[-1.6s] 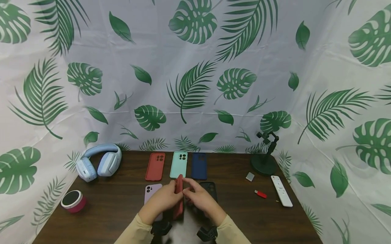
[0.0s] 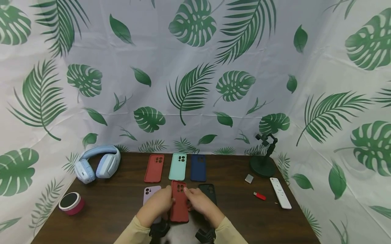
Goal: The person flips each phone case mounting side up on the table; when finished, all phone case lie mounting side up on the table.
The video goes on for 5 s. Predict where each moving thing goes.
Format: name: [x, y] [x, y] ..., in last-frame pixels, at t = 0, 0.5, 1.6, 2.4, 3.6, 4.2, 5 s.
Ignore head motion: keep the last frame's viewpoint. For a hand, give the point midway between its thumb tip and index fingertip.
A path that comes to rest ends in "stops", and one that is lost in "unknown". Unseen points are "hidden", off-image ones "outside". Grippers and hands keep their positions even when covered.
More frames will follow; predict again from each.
lilac phone case: [150, 199] [150, 199] [150, 199] [153, 205] stops
left hand: [175, 197] [177, 201] [177, 197] [153, 187] [147, 202] [148, 204] [150, 205]
right hand: [186, 190] [186, 196] [187, 193] [170, 200] [161, 207] stops

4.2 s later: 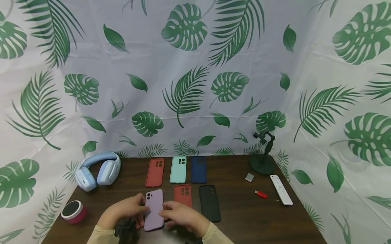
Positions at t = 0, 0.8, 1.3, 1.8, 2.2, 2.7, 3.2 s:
lilac phone case: [154, 210] [153, 208] [153, 208] [151, 208] [146, 207] stops
left hand: [150, 208] [152, 208] [154, 203] [154, 198] [152, 194] [148, 197] [143, 201]
right hand: [163, 209] [162, 207] [160, 204] [157, 205] [153, 211] [154, 215] [154, 216]

